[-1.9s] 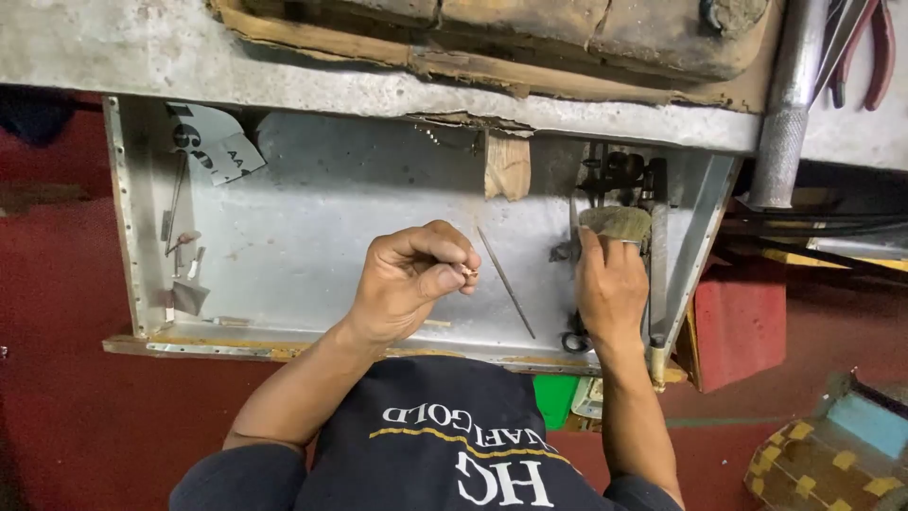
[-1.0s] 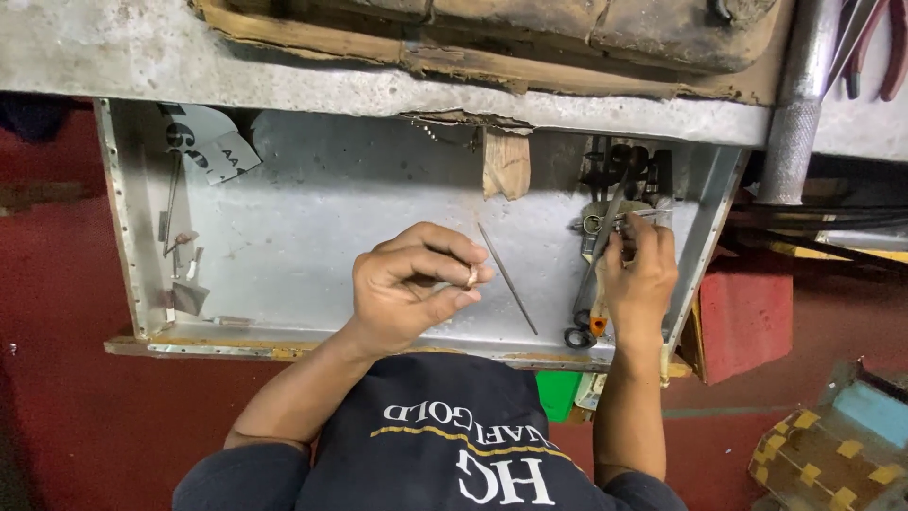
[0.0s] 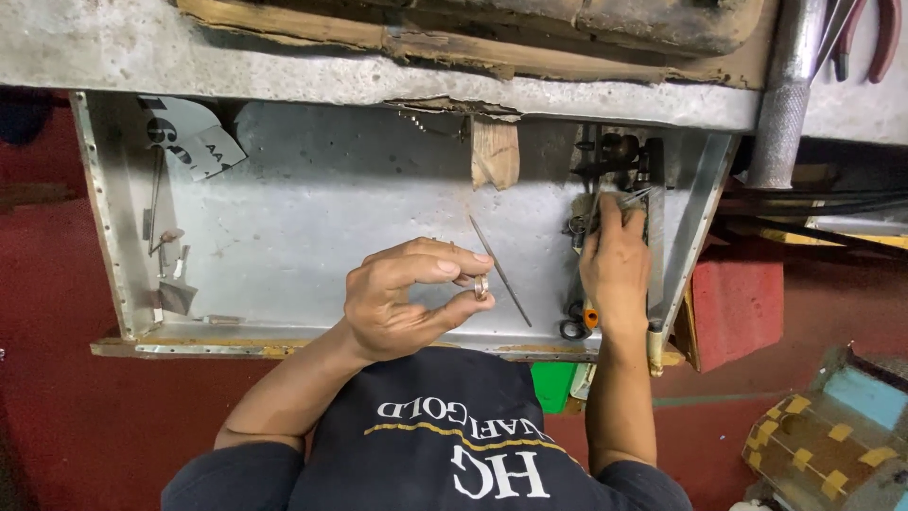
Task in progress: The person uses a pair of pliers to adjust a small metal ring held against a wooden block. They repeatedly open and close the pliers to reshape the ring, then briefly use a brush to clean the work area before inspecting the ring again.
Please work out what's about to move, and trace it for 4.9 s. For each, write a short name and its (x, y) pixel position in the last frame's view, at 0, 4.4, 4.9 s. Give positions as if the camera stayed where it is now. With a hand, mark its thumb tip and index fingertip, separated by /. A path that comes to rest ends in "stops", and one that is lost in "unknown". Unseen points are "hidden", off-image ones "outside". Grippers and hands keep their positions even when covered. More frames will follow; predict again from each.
small gold ring: (481, 287) (479, 267) (478, 267)
slim flat metal file: (590, 227) (552, 241) (552, 241)
left hand: (488, 298)/(456, 272) (478, 263)/(485, 246) (476, 263)/(484, 246)

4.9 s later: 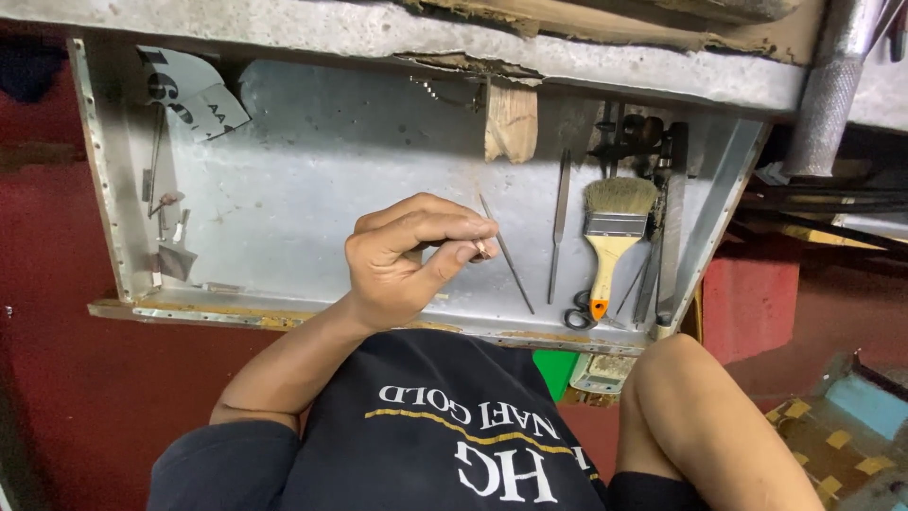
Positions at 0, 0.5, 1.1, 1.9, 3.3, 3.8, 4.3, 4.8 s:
small gold ring: (481, 247) (449, 211) (452, 155) (468, 148) (481, 147) stops
steel spring dividers: hidden hidden (656, 277) (639, 243) (532, 230) (526, 226) stops
left hand: (479, 242)/(488, 225) (446, 204)/(457, 192) (451, 169)/(441, 132) (470, 162)/(463, 144) (475, 158)/(480, 141) stops

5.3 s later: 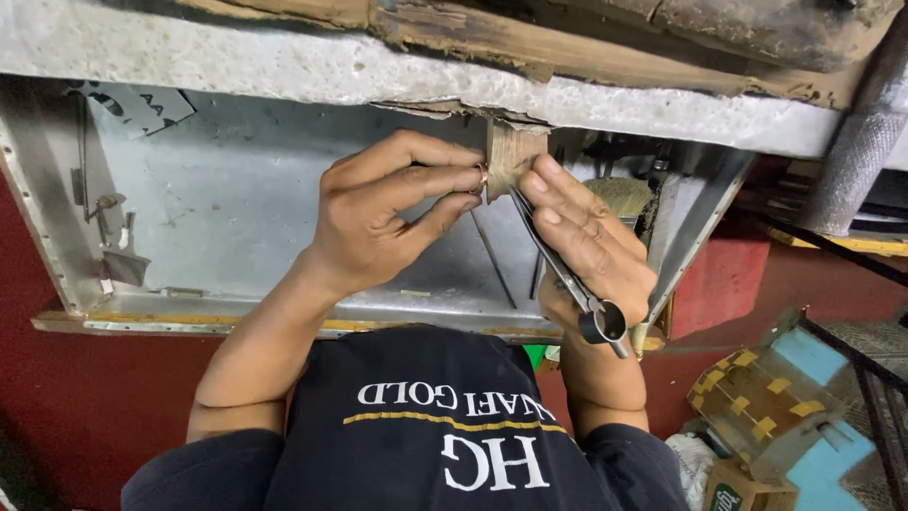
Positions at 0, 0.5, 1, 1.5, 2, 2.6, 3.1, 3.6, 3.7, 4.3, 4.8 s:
steel spring dividers: (567, 275) (538, 280) (527, 275) stops
left hand: (466, 187)/(483, 165) (466, 183)/(483, 176) (467, 183)/(484, 178) (467, 185)/(488, 180) (468, 182)/(488, 183) (467, 184)/(486, 180) (467, 182)/(485, 180) (467, 182)/(484, 177) (465, 182)/(484, 175) (468, 181)/(486, 174) (478, 188)/(478, 174)
right hand: (542, 292)/(532, 215) (520, 268)/(503, 227) (514, 246)/(489, 227) (513, 238)/(486, 222) (510, 234)/(486, 222) (511, 234)/(488, 222) (511, 233)/(490, 223) (512, 239)/(488, 224) (511, 236)/(486, 222) (510, 259)/(496, 220) (522, 228)/(502, 215)

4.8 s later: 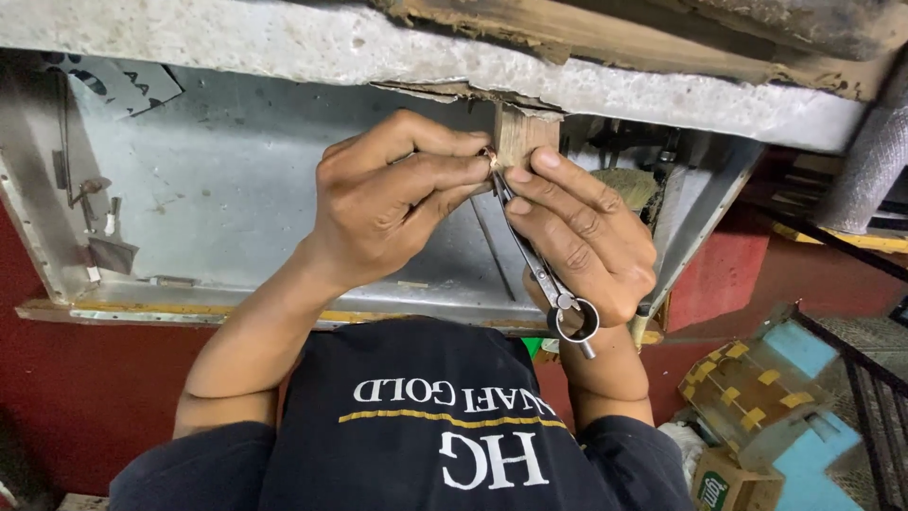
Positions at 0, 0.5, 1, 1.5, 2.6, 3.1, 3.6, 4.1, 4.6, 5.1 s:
right hand: (531, 221)/(510, 207) (530, 225)/(509, 209) (529, 230)/(509, 210) (541, 226)/(511, 210) (537, 236)/(510, 211) (539, 229)/(513, 208) (533, 221)/(512, 208) (536, 217)/(514, 207) (544, 206)/(515, 202) (545, 211)/(516, 209)

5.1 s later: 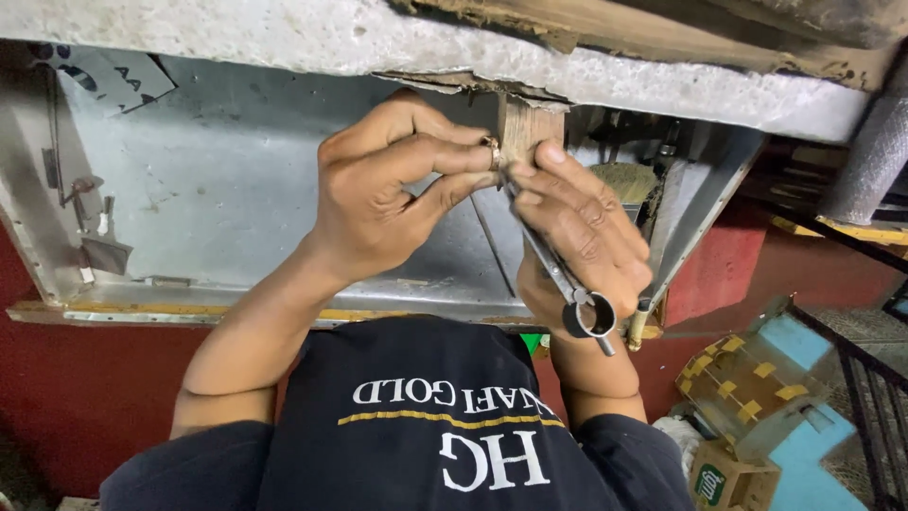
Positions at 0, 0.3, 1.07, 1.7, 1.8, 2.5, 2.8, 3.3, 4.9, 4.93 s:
small gold ring: (494, 153) (492, 151) (491, 151) (490, 151) (491, 150) (491, 149) (491, 152) (485, 156) (476, 145) (477, 144)
steel spring dividers: (553, 265) (551, 261) (543, 263) (541, 264) (543, 262) (543, 264) (547, 265) (536, 274) (642, 338) (690, 359)
left hand: (493, 174)/(485, 150) (491, 174)/(485, 151) (491, 175)/(485, 154) (491, 176)/(486, 152) (491, 176)/(485, 152) (490, 171)/(485, 152) (488, 169)/(484, 152) (480, 170)/(479, 157) (471, 159)/(472, 147) (471, 159)/(471, 147)
right hand: (546, 204)/(517, 202) (555, 199)/(516, 195) (535, 203)/(510, 196) (534, 215)/(509, 198) (538, 212)/(511, 195) (533, 216)/(512, 197) (539, 222)/(511, 197) (529, 259)/(510, 209) (643, 328)/(604, 237) (692, 333)/(665, 251)

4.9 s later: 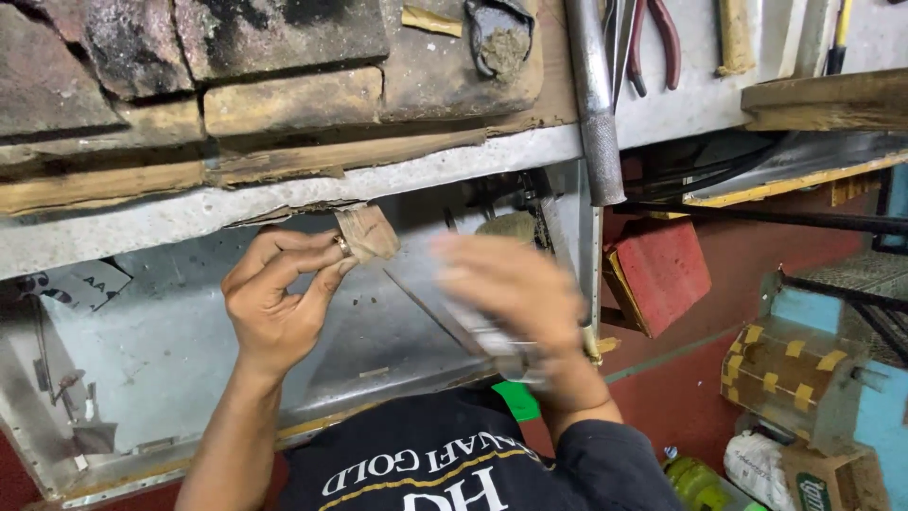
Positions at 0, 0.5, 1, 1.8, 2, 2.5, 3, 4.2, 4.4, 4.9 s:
steel spring dividers: (490, 338) (632, 129) outside (569, 294) (517, 289) (449, 310) (405, 318) (390, 307) stops

